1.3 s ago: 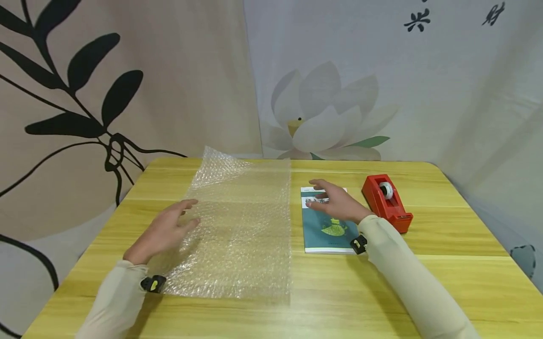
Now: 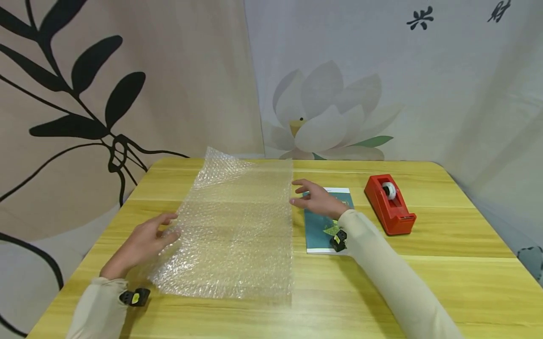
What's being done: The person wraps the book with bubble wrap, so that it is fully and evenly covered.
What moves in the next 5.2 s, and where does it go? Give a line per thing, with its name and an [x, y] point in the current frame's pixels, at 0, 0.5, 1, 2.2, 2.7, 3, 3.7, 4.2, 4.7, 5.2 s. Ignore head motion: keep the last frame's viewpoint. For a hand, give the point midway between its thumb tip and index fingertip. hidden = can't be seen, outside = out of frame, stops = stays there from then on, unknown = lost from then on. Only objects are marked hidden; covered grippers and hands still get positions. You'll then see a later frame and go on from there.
left hand: [176, 224] [176, 225] [174, 232] [176, 216] [177, 210] [175, 210] [192, 203] [228, 207] [258, 212] [280, 215]
right hand: [286, 191] [282, 191] [278, 194] [286, 214] [288, 220] [288, 221] [295, 222] [302, 219] [308, 215] [318, 212]

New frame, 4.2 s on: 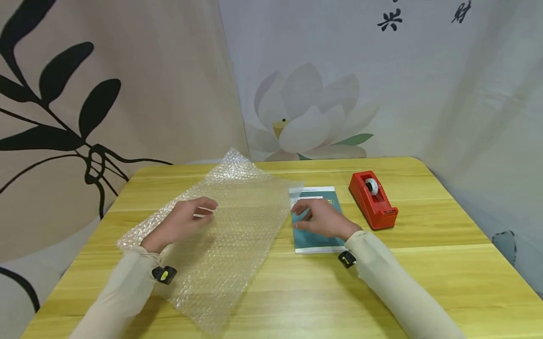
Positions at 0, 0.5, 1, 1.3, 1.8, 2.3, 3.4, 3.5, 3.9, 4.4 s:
teal paperback book: [318, 219] [318, 219] [318, 219] [318, 219] [318, 219] [318, 219] [323, 215] [324, 215] [325, 215] [326, 208]
left hand: [211, 212] [242, 215] [265, 217] [272, 219] [286, 231] [296, 234] [303, 225] [302, 225] [305, 225] [307, 215]
right hand: [288, 219] [293, 215] [303, 212] [312, 212] [328, 216] [331, 223] [334, 225] [334, 225] [335, 225] [338, 215]

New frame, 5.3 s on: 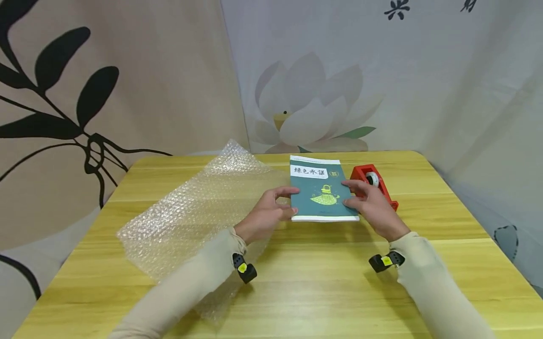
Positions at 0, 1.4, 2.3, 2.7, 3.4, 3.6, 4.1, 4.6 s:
teal paperback book: [321, 189] [267, 192] [243, 195] [237, 197] [228, 200] stops
left hand: [295, 200] [238, 206] [217, 207] [210, 209] [203, 213] [204, 214] [202, 216] [189, 238]
right hand: [338, 190] [286, 195] [259, 208] [251, 212] [242, 214] [242, 215] stops

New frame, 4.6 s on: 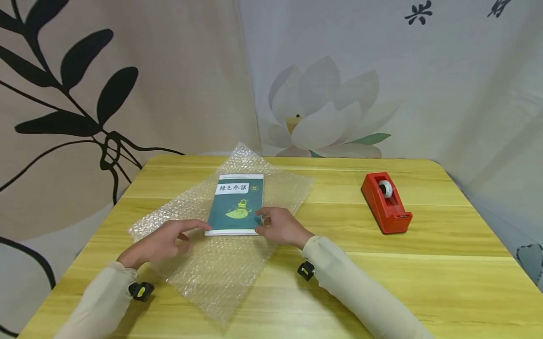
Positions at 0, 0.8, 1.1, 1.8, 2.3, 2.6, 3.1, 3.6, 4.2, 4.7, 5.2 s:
clear bubble wrap sheet: [227, 221] [225, 222] [227, 220] [230, 206] [231, 205] [231, 205] stops
left hand: [197, 238] [193, 284] [192, 261] [192, 204] [198, 198] [202, 200] [203, 204] [203, 203] [204, 200] [211, 174] [217, 162]

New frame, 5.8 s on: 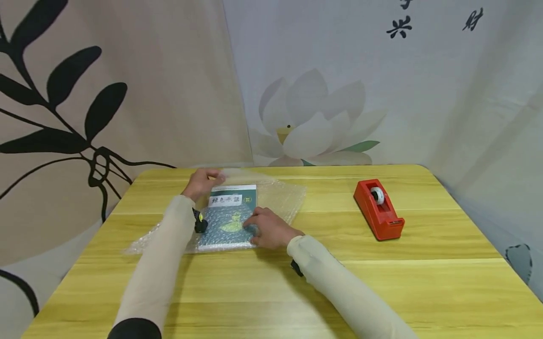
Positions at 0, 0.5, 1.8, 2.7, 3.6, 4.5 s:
left hand: [220, 178] [219, 187] [223, 207] [173, 223] [141, 231] [185, 230]
right hand: [241, 235] [241, 235] [236, 221] [233, 217] stops

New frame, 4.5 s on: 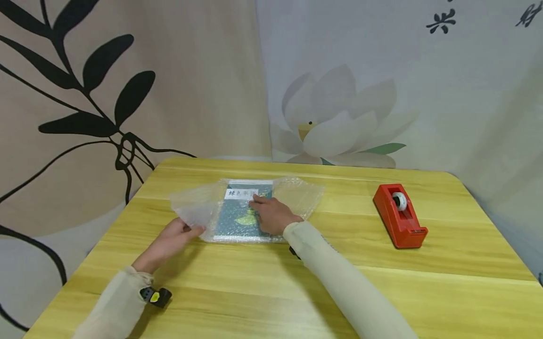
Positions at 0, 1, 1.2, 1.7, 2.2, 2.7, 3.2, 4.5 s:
clear bubble wrap sheet: [243, 211] [254, 210] stops
left hand: [201, 220] [237, 225] [240, 229] [228, 223] [234, 215] [238, 215] [239, 216] [242, 220]
right hand: [248, 211] [250, 207] [254, 207] [256, 208] [256, 209] [255, 211] [275, 204] [292, 195]

